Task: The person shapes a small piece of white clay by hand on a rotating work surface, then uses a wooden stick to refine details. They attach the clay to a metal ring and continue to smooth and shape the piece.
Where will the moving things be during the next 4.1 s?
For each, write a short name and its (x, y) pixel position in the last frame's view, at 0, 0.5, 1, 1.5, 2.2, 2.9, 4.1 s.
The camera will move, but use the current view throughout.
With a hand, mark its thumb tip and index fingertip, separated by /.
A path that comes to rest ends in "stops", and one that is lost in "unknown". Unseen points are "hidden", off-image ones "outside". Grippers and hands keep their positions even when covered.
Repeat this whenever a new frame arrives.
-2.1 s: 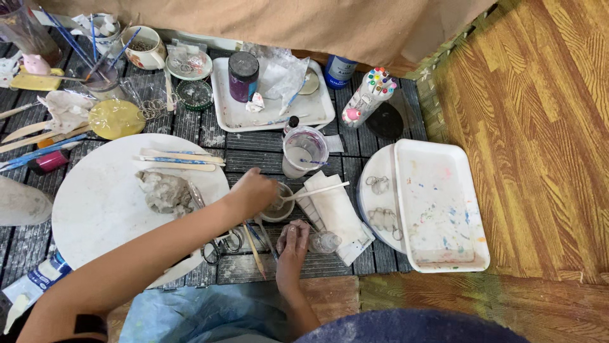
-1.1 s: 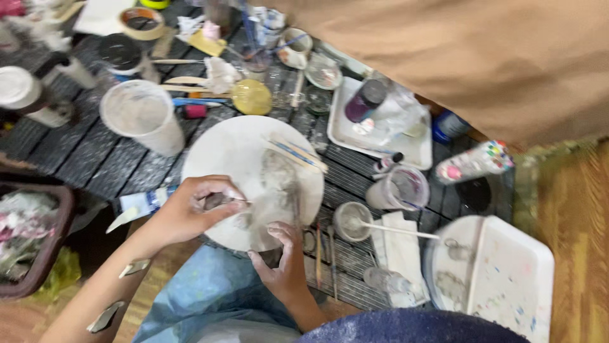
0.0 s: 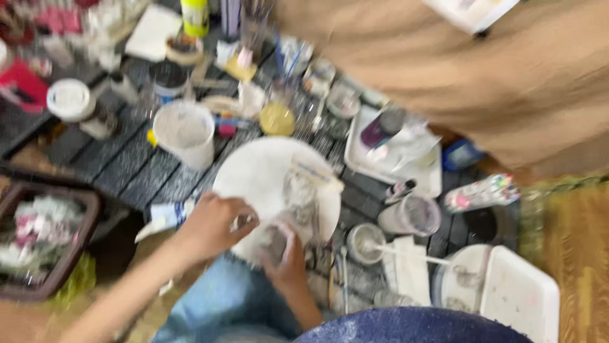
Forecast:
metal key ring with pin: (263, 247) (289, 293) (297, 296) (319, 331) outside (319, 342) hidden
left hand: (253, 225)/(252, 220) (290, 307)/(292, 297) (293, 309)/(296, 301) outside/(313, 331) outside outside (278, 338)/(289, 331)
right hand: (262, 248)/(281, 223) (284, 305)/(292, 290) (298, 306)/(302, 299) (326, 332)/(326, 327) outside/(338, 339) outside/(328, 333) outside/(319, 326)

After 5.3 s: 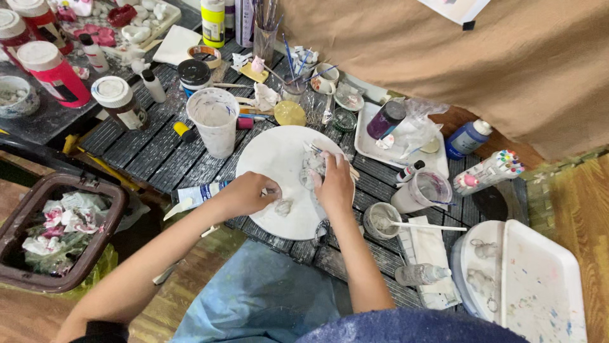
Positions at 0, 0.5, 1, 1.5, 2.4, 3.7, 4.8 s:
metal key ring with pin: (267, 192) hidden hidden hidden hidden hidden (300, 241)
left hand: (275, 198)/(277, 195) (274, 194)/(272, 192) (265, 199)/(270, 196) (266, 200)/(269, 194) (269, 207)/(273, 204) (270, 211)/(277, 201) (296, 240)/(295, 241)
right hand: (311, 173)/(324, 155) (312, 172)/(324, 152) (284, 223)/(322, 190) (274, 220)/(308, 198) (278, 225)/(301, 200) (290, 226)/(309, 212) (299, 247)/(306, 236)

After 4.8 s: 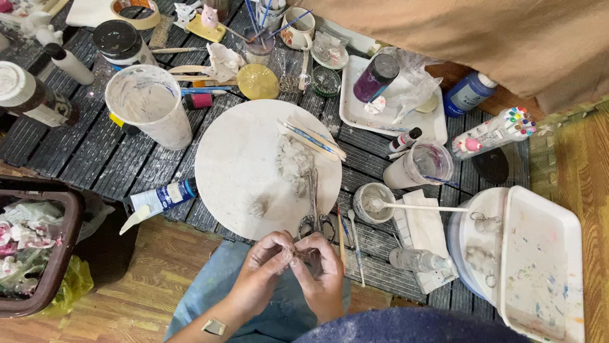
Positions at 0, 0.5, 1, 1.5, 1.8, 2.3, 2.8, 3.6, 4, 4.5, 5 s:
metal key ring with pin: (294, 253) (295, 252) (299, 247) (284, 222) (276, 208) (264, 188) (260, 194) (259, 195) hidden hidden hidden
left hand: (289, 254)/(288, 254) (290, 255)/(291, 254) (275, 250)/(273, 240) (250, 230)/(235, 201) (258, 230)/(242, 192) (257, 227)/(248, 199) (259, 225)/(249, 202) (260, 226)/(250, 202) (259, 225)/(251, 200) stops
right hand: (293, 259)/(299, 247) (299, 254)/(305, 247) (304, 246)/(308, 242) (288, 211)/(278, 201) (290, 195)/(266, 188) (268, 195)/(251, 193) (272, 200)/(250, 196) (274, 199)/(249, 199) (267, 203)/(248, 196) (270, 206)/(249, 199) (271, 207)/(250, 201)

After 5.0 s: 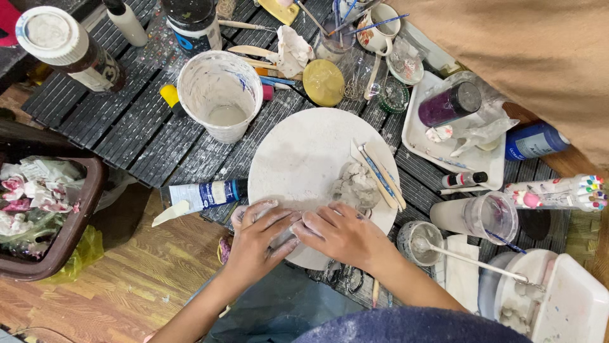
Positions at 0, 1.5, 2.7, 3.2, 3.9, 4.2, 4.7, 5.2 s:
right hand: (317, 233)/(297, 223) (326, 230)/(310, 221) (325, 229)/(302, 222) stops

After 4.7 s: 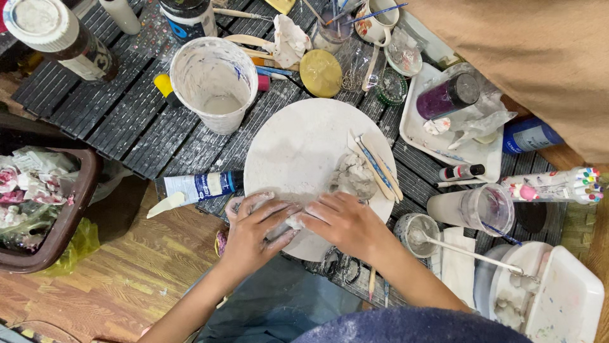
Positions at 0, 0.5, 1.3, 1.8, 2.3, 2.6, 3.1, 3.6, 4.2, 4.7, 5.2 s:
metal key ring with pin: hidden hidden (306, 209) (323, 219) (338, 218) (348, 217) (366, 216) stops
small clay figure: (294, 221) (295, 222) (303, 221) (324, 231) (350, 225) (351, 226) (357, 227) stops
thin blue-stained sculpting stick: (386, 292) (386, 292) (399, 241) (405, 215) (392, 272) (395, 272) (382, 258) (382, 260) (385, 255) (384, 258) (378, 255)
left hand: (292, 234)/(295, 209) (292, 235)/(294, 211) (293, 242)/(292, 212) (313, 262)/(310, 226) (340, 236)/(345, 217) (347, 238)/(352, 220) stops
right hand: (321, 225)/(303, 215) (318, 222)/(299, 215) (363, 231)/(382, 222) (399, 220)/(408, 203) (383, 282)/(389, 258) (383, 263)/(379, 256) (373, 251)/(385, 251) (374, 250)/(381, 248) (375, 244)/(381, 241) (375, 247)/(381, 246) (370, 248)/(377, 248)

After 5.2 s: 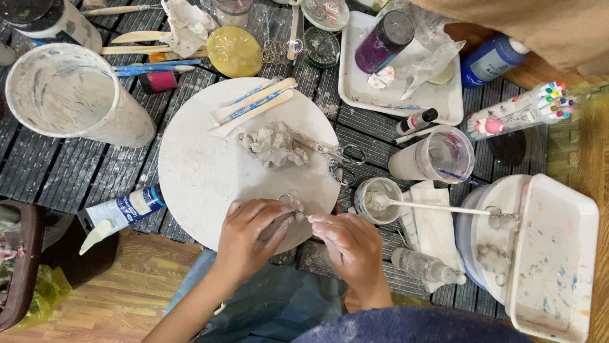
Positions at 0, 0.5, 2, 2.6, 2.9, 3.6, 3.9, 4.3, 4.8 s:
thin blue-stained sculpting stick: (328, 235) (346, 209) (359, 246) stops
left hand: (287, 224)/(289, 208) (285, 226)/(287, 212) (285, 223)/(287, 214) (282, 229)/(291, 217) (280, 226)/(290, 216) (280, 226)/(288, 217) (280, 226)/(289, 216) (276, 227)/(289, 214) (275, 228)/(289, 213)
right hand: (317, 230)/(321, 229) (337, 207)/(336, 202) (296, 230)/(313, 228) (295, 224)/(313, 227) stops

